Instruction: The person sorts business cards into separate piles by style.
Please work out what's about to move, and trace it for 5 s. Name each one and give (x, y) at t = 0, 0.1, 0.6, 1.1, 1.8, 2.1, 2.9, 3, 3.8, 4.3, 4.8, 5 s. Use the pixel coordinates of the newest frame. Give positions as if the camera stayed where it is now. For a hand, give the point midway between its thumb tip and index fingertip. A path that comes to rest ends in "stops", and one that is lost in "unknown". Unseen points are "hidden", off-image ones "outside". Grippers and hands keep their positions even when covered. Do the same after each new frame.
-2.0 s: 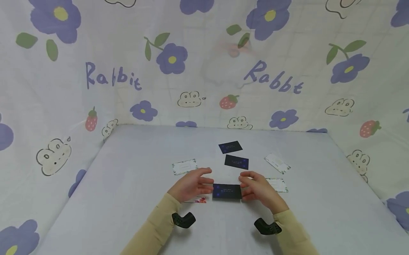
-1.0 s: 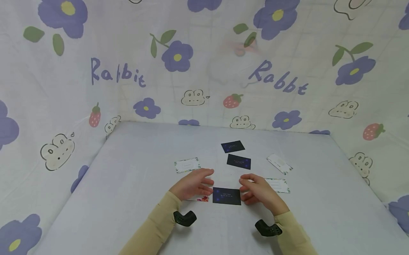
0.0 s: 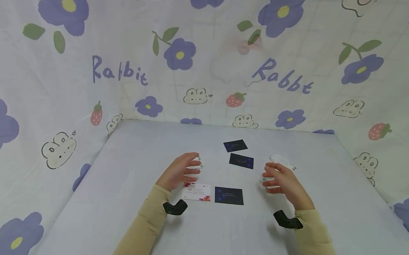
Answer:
dark navy business card: (242, 161) (242, 161) (242, 161) (242, 161) (242, 161) (241, 163) (241, 163) (241, 164) (233, 181) (233, 192) (231, 195) (231, 196)
left hand: (202, 152) (202, 153) (204, 153) (220, 151) (231, 146) (231, 146) (229, 145) (228, 145) (219, 162) (219, 172) stops
right hand: (263, 162) (262, 163) (261, 163) (257, 154) (256, 151) (255, 151) (256, 151) (256, 151) (248, 164) (248, 172) (246, 175) (245, 176)

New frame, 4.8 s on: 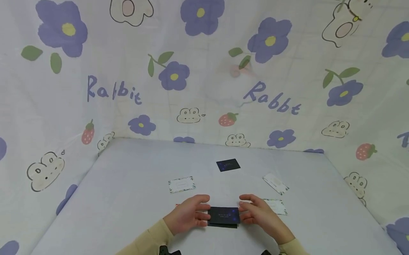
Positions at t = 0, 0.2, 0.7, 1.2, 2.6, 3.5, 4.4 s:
left hand: (212, 192) (213, 192) (212, 192) (212, 191) (209, 176) (218, 152) (217, 153)
right hand: (239, 193) (239, 195) (238, 195) (238, 195) (242, 185) (237, 154) (238, 154)

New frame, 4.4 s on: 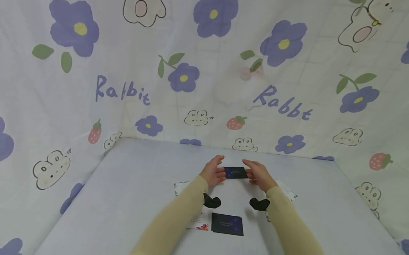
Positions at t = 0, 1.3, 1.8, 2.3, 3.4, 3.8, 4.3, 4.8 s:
dark navy business card: (236, 173) (232, 218) (229, 221) (228, 223) stops
left hand: (224, 156) (214, 194) (212, 196) (211, 196) (213, 197) (213, 197) (207, 190) (168, 163)
right hand: (245, 158) (252, 198) (249, 202) (248, 204) (248, 205) (248, 205) (247, 204) (232, 172)

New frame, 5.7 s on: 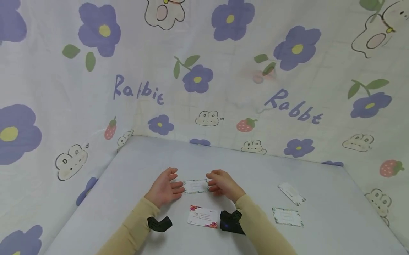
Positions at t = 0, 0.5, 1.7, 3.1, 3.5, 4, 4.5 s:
white business card with green leaf border: (196, 186) (197, 186) (210, 187) (276, 230) stops
right hand: (212, 170) (212, 170) (227, 172) (290, 212) (289, 212) (302, 191) (297, 184)

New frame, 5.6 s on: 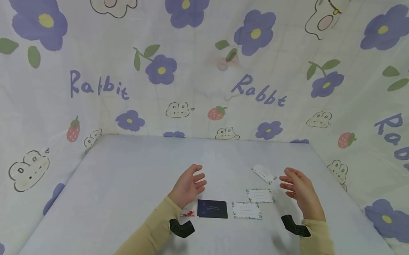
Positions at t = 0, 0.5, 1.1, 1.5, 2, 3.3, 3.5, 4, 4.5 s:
white business card with green leaf border: (260, 196) (260, 196) (260, 196) (260, 196) (259, 195) (260, 189) (259, 188) (249, 193) (247, 206)
left hand: (204, 163) (211, 166) (242, 176) (244, 176) (244, 177) (250, 169) (250, 170) (240, 179) (239, 188)
right hand: (282, 165) (278, 166) (272, 174) (269, 177) (269, 175) (272, 173) (271, 172) (261, 174) (258, 185)

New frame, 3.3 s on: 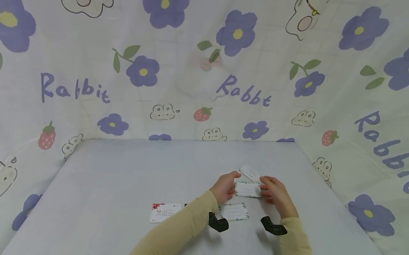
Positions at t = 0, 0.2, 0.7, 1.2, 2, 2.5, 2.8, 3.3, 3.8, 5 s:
white business card with green leaf border: (248, 190) (246, 189) (236, 195) (235, 208) (234, 211) stops
left hand: (237, 170) (238, 171) (227, 180) (226, 190) (226, 193) (210, 179) (190, 171) (176, 166) (168, 164) (240, 157)
right hand: (260, 173) (258, 172) (248, 174) (245, 186) (245, 189) (253, 183) (255, 174) (256, 171) (263, 170) (273, 171)

